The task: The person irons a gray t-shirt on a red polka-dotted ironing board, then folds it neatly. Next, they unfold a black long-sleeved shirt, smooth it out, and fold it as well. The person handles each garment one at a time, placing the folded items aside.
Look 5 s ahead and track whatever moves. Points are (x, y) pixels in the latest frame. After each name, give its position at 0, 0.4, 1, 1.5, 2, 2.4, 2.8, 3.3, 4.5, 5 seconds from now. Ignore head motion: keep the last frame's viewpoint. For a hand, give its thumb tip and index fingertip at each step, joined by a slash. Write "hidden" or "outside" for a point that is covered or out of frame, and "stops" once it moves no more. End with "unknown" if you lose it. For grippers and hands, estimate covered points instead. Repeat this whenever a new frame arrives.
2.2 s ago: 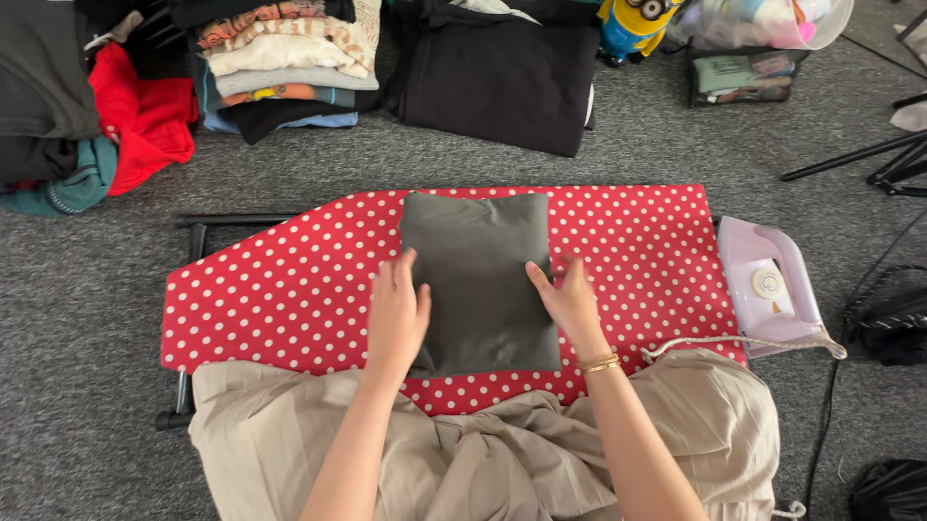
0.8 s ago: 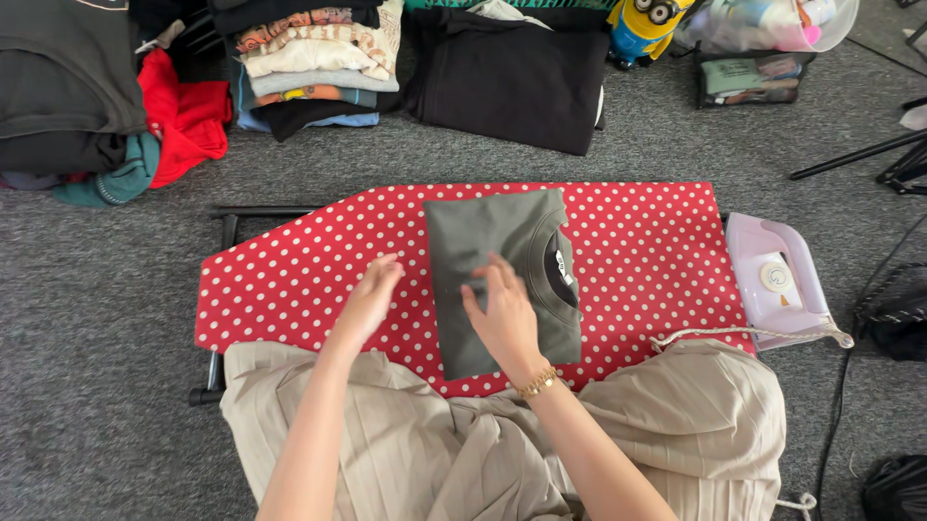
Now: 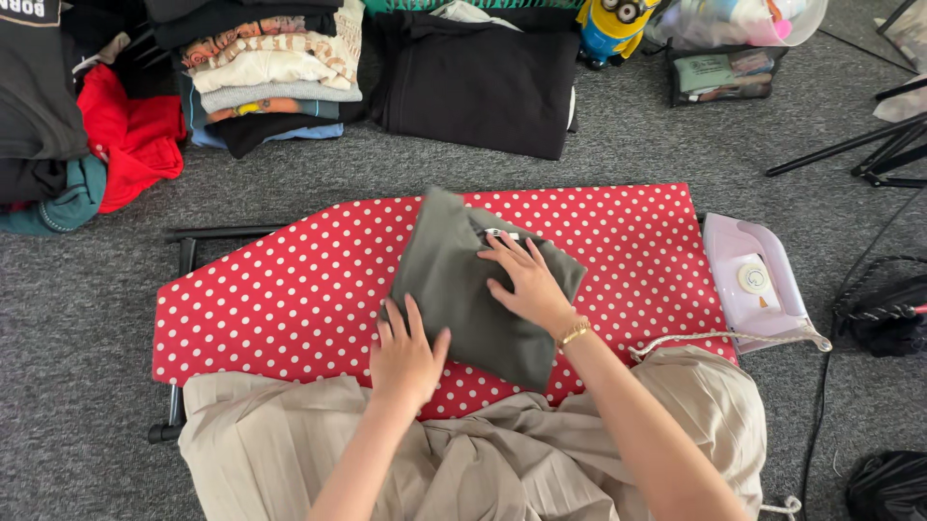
gray-green t-shirt: (481, 292) (489, 290) (493, 292) (488, 292) (492, 285) (492, 293) (462, 290) (278, 294) (225, 304) (225, 305)
left hand: (446, 333)/(405, 295) (422, 293)/(394, 280) (427, 292)/(402, 281) (420, 289)/(401, 277) (420, 320)/(394, 321) (429, 313)/(402, 309) (395, 307)/(361, 276) (177, 330)/(155, 319) (217, 337)/(192, 306) (410, 305)/(405, 283)
right hand: (487, 284)/(481, 252) (567, 264)/(582, 258) (583, 252)/(597, 249) (594, 260)/(610, 248) (549, 335)/(574, 317) (561, 306)/(581, 300) (512, 294)/(513, 282) (328, 297)/(333, 266) (303, 337)/(297, 291) (448, 308)/(444, 295)

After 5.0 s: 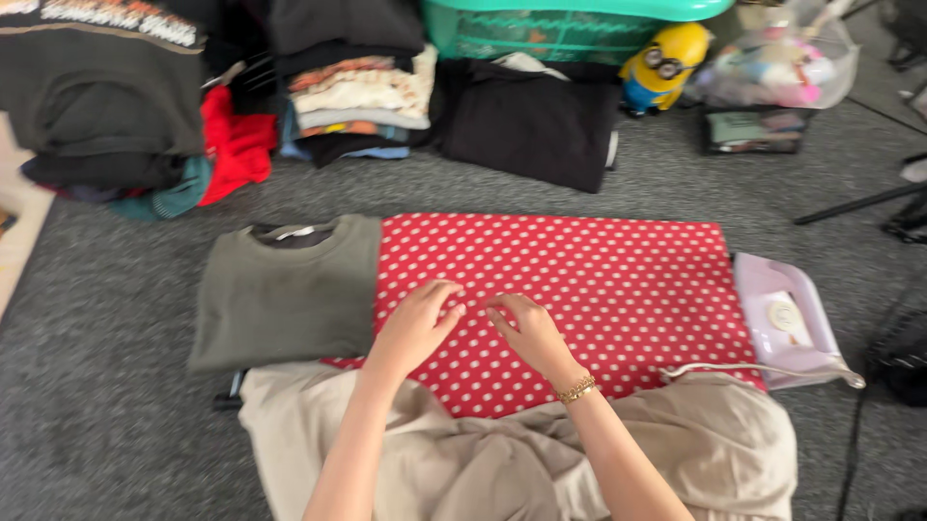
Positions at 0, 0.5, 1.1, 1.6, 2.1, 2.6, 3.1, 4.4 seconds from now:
black ribbed shirt: (529, 124) (529, 124) (532, 139) (535, 141) (530, 198) (535, 261) (521, 263) (596, 302)
left hand: (459, 308)/(455, 290) (524, 291)/(515, 256) (544, 228)/(527, 205) (540, 240)/(529, 213) (515, 296)/(507, 275) (499, 332)/(496, 330) (488, 318)/(479, 299) (478, 314)/(469, 292)
right hand: (491, 316)/(488, 305) (576, 269)/(578, 258) (587, 198)/(605, 184) (581, 207)/(590, 198) (541, 287)/(547, 275) (528, 348)/(528, 340) (547, 295)/(575, 261) (661, 275)/(675, 257)

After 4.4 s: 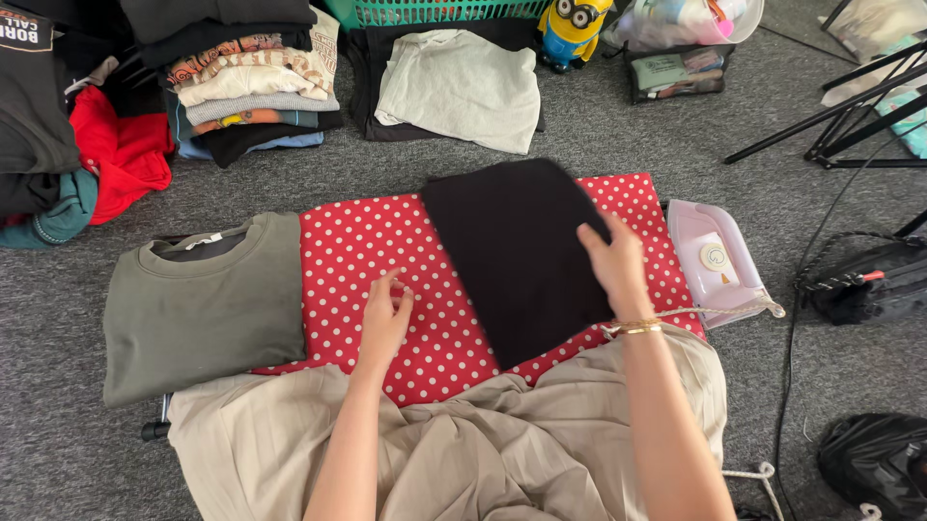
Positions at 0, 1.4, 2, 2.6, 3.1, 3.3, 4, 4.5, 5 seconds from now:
black ribbed shirt: (521, 260) (419, 280) (467, 301) (467, 297) (468, 305) (470, 304) (479, 318) (478, 310) (474, 311)
left hand: (408, 291)/(398, 269) (374, 288)/(350, 273) (403, 275)/(392, 268) (405, 217)/(393, 219) (406, 226)/(395, 229) (396, 237)/(387, 239) (397, 247)/(385, 251) (397, 259)/(369, 251) (376, 252)/(367, 255)
right hand: (580, 224)/(594, 204) (478, 260)/(497, 246) (526, 250)/(544, 240) (517, 213)/(529, 210) (484, 240)/(490, 236) (514, 229)/(524, 231) (553, 238)/(566, 237) (571, 224)/(587, 233) (562, 225)/(568, 221)

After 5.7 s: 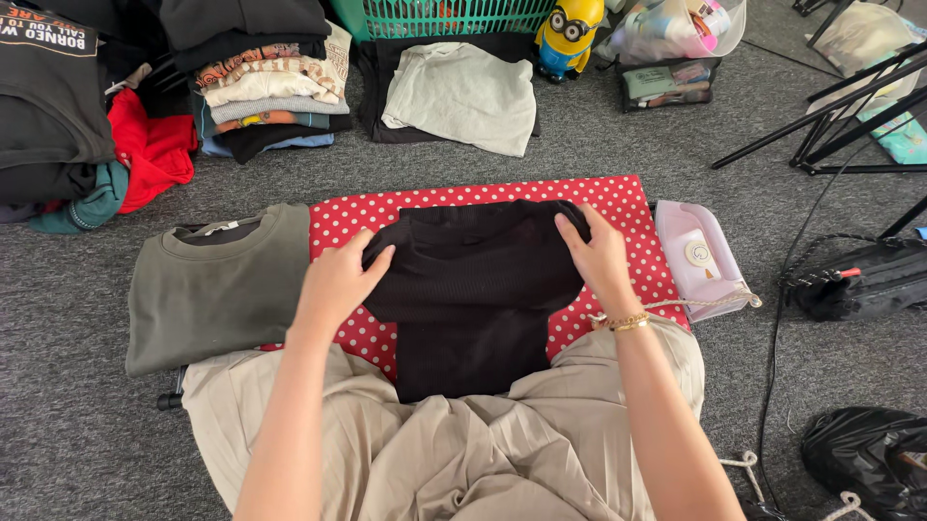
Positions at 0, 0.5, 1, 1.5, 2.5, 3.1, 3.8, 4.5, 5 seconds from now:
black ribbed shirt: (474, 297) (465, 302) (461, 304) (463, 286) (460, 275) (453, 264) (459, 274) (449, 258) (451, 260)
left hand: (389, 250)/(372, 247) (387, 272)/(366, 260) (318, 267)/(311, 264) (318, 227)/(296, 221) (361, 288)/(342, 286) (271, 213)/(259, 204) (371, 307)/(345, 339) (315, 271)/(301, 267) (343, 252)/(320, 232)
right hand: (560, 219)/(575, 221) (546, 255)/(555, 252) (554, 251)/(565, 241) (593, 215)/(599, 225) (554, 267)/(560, 267) (627, 209)/(648, 198) (542, 299)/(569, 317) (609, 235)/(595, 246) (598, 229)/(608, 220)

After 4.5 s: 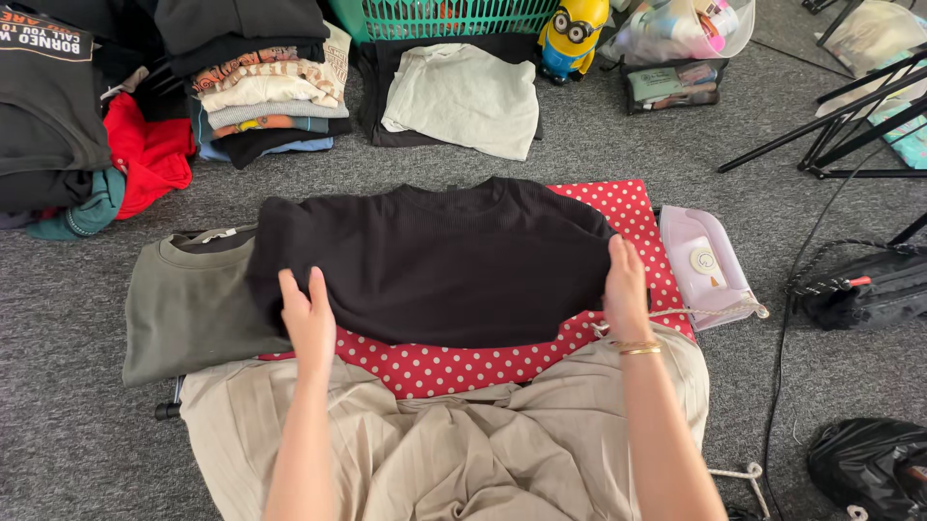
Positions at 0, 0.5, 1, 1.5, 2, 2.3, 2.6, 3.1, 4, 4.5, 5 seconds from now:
black ribbed shirt: (452, 263) (454, 265) (455, 268) (464, 253) (467, 280) (461, 291) (461, 291) (457, 257) (456, 228) (455, 246) (461, 258)
left hand: (316, 276)/(302, 271) (344, 257)/(321, 236) (380, 323)/(335, 312) (373, 295)/(350, 288) (368, 264)/(340, 255) (369, 325)/(332, 307) (417, 322)/(379, 280) (411, 256)/(374, 224) (405, 258)/(357, 245) (403, 283)/(388, 275) (387, 293)/(374, 273)
right hand: (614, 240)/(600, 251) (604, 234)/(614, 224) (541, 297)/(551, 295) (571, 265)/(578, 244) (580, 232)/(600, 236) (550, 307)/(568, 284) (513, 300)/(545, 255) (493, 248)/(524, 212) (533, 245)/(553, 236) (525, 256)/(522, 256) (556, 283)/(567, 263)

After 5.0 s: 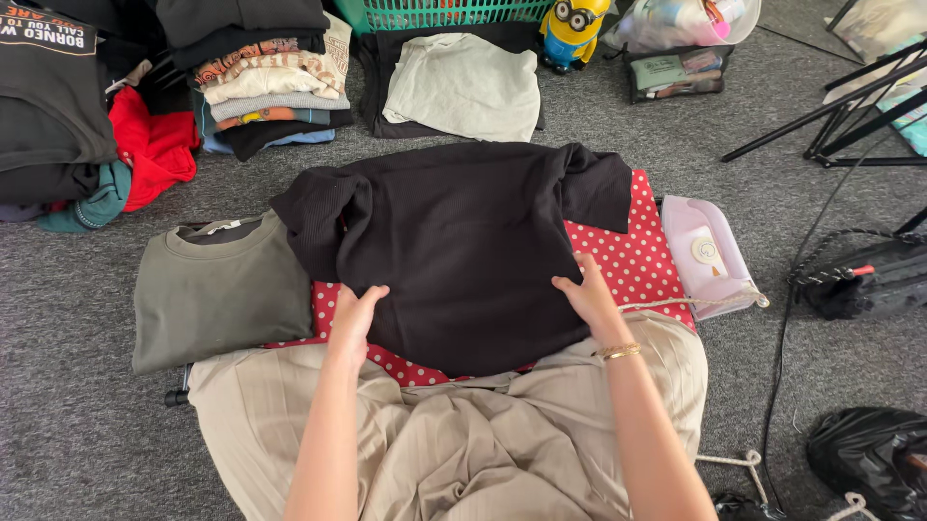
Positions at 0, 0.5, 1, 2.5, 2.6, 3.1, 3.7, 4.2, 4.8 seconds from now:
black ribbed shirt: (459, 253) (459, 257) (461, 263) (453, 223) (452, 216) (456, 224) (456, 221) (454, 239) (446, 249)
left hand: (386, 288)/(374, 268) (338, 308)/(306, 296) (362, 256)/(331, 242) (337, 245)/(328, 247) (333, 236)/(321, 232) (352, 297)/(333, 304) (283, 246)/(281, 263) (290, 289)/(268, 281) (489, 250)/(472, 219)
right hand: (554, 278)/(566, 258) (583, 285)/(611, 258) (556, 236)/(592, 225) (575, 264)/(590, 262) (585, 250)/(591, 244) (605, 245)/(609, 255) (634, 229)/(648, 228) (621, 260)/(641, 255) (582, 220)/(603, 213)

